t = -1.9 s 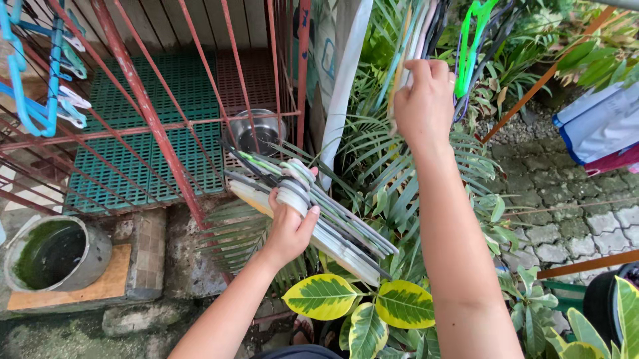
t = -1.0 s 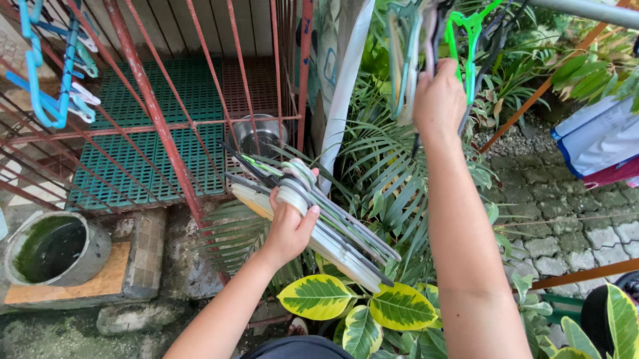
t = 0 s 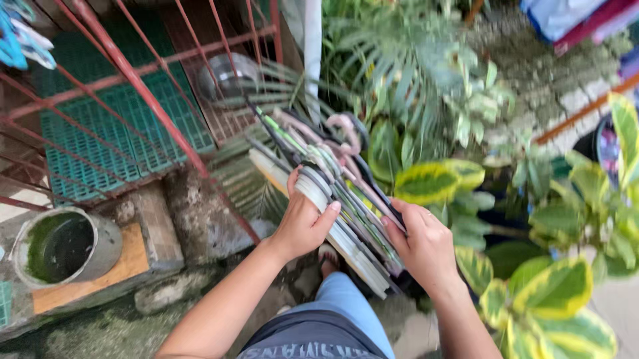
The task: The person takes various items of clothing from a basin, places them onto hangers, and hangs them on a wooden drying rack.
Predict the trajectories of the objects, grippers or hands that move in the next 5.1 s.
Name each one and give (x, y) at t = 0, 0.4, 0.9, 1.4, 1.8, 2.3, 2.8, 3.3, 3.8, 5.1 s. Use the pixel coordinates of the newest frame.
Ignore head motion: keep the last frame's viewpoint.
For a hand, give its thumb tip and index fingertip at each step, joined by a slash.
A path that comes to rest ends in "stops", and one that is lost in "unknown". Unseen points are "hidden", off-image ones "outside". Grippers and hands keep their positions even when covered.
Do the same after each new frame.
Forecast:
bundle of plastic hangers: (321, 199) (372, 246) (472, 306) outside outside outside outside outside outside outside
pink and black hangers: (349, 165) (403, 221) (513, 296) outside outside outside outside outside outside outside
left hand: (336, 206)/(336, 173) (388, 262)/(399, 226) (493, 350)/(520, 322) outside outside outside outside outside outside outside
right hand: (388, 218)/(397, 202) (429, 286)/(437, 268) outside/(528, 354) outside outside outside outside outside outside outside

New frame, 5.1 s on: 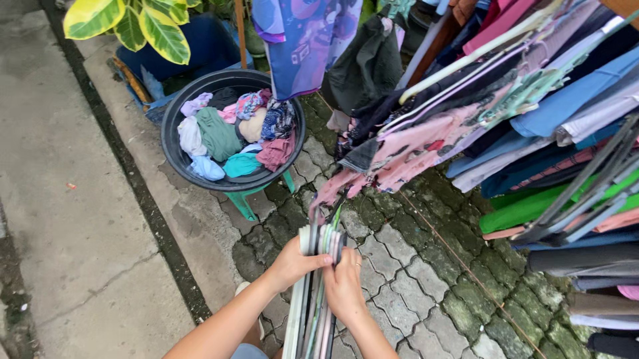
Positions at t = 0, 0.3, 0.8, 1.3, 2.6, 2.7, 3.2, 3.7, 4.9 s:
bundle of plastic hangers: (313, 284) (289, 289) (281, 303) (282, 280) (402, 64) (413, 58) (403, 67) (405, 64) (425, 61)
pink and black hangers: (329, 289) (311, 293) (304, 303) (302, 286) (420, 78) (430, 77) (407, 89) (412, 80) (455, 94)
left hand: (330, 258)/(334, 242) (301, 255)/(302, 243) (281, 259)/(283, 251) (285, 240)/(282, 229) outside outside outside (446, 27)/(464, 12) outside
right hand: (327, 262)/(336, 254) (305, 263)/(312, 251) (289, 269)/(295, 254) (282, 245)/(292, 224) outside outside (467, 17)/outside (449, 32)/outside outside

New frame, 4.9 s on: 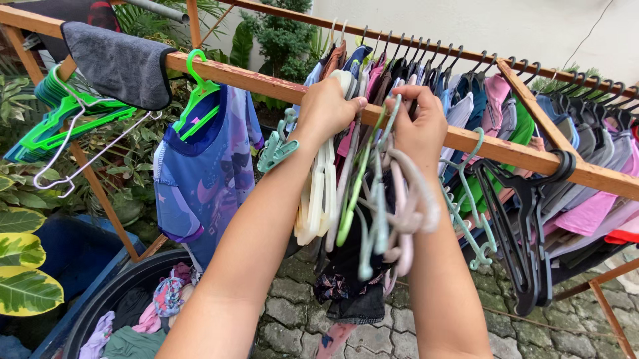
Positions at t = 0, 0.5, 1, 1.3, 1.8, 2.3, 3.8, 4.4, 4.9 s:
bundle of plastic hangers: (357, 175) (356, 178) (351, 176) (337, 175) (340, 173) (348, 169) (360, 178) (358, 192) (372, 207)
pink and black hangers: (404, 194) (401, 194) (378, 186) (369, 184) (368, 192) (370, 189) (382, 195) (378, 203) (385, 214)
left hand: (364, 99)/(345, 92) (367, 114)/(344, 110) (353, 112)/(344, 105) (336, 100)/(345, 112) (349, 90)/(357, 93) (341, 74)/(351, 88) (355, 117)/(344, 74) (355, 138)/(336, 100) (382, 167)/(362, 117)
right hand: (391, 99)/(397, 95) (385, 113)/(384, 102) (384, 127)/(396, 89) (390, 121)/(410, 85) (335, 119)/(335, 57) (333, 99)/(330, 63) (350, 59)/(358, 64) (327, 79)/(329, 80) (370, 101)/(373, 108)

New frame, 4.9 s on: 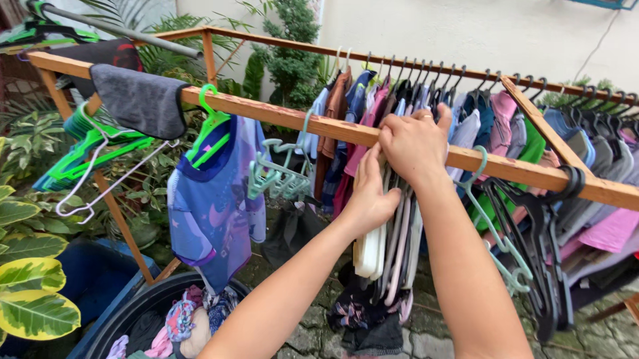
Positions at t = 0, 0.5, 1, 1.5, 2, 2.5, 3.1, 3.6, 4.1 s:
bundle of plastic hangers: (387, 229) (412, 197) (434, 210) stops
pink and black hangers: (401, 239) (420, 224) hidden hidden hidden hidden hidden hidden (449, 212)
blue and pink floral garment: (180, 319) (180, 319) (180, 319) (180, 319) (134, 260) (113, 276) (14, 290) (62, 263) (248, 261)
left hand: (398, 191)/(377, 143) (395, 212)/(384, 171) (222, 278)/(219, 251) (186, 337)/(189, 323) (180, 319)/(182, 303) (166, 319)/(174, 309) (95, 274)/(138, 246) (17, 268)/(86, 230) (258, 260)/(266, 259)
right hand: (385, 127)/(388, 133) (387, 135)/(386, 112) (240, 304)/(231, 288) (228, 325)/(226, 312) (206, 296)/(216, 296) (229, 276)/(238, 267) (170, 323)/(179, 306) (270, 276)/(266, 269) (271, 252)/(272, 225)

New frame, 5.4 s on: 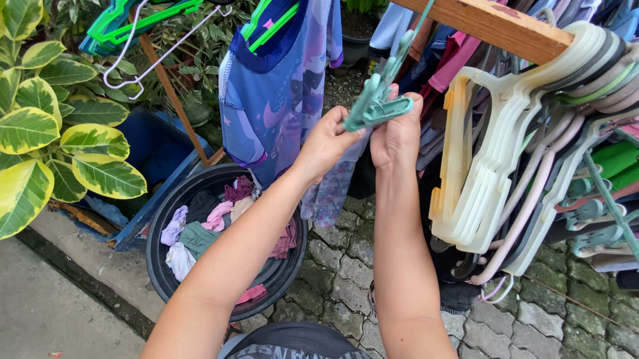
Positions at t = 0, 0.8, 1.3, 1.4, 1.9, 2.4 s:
blue and pink floral garment: (334, 175) (350, 163) stops
small white garment: (180, 260) (180, 260) (180, 260) (180, 260) (193, 241) (201, 222)
left hand: (365, 129)/(362, 121) (302, 167)/(304, 150) (203, 252)/(205, 247) (196, 260)/(199, 256) (193, 253)/(198, 245) (200, 224)/(209, 221)
right hand: (397, 87)/(403, 98) (346, 160)/(367, 149) (239, 240)/(241, 228) (232, 251)/(233, 238) (205, 266)/(215, 254) (221, 213)/(218, 209)

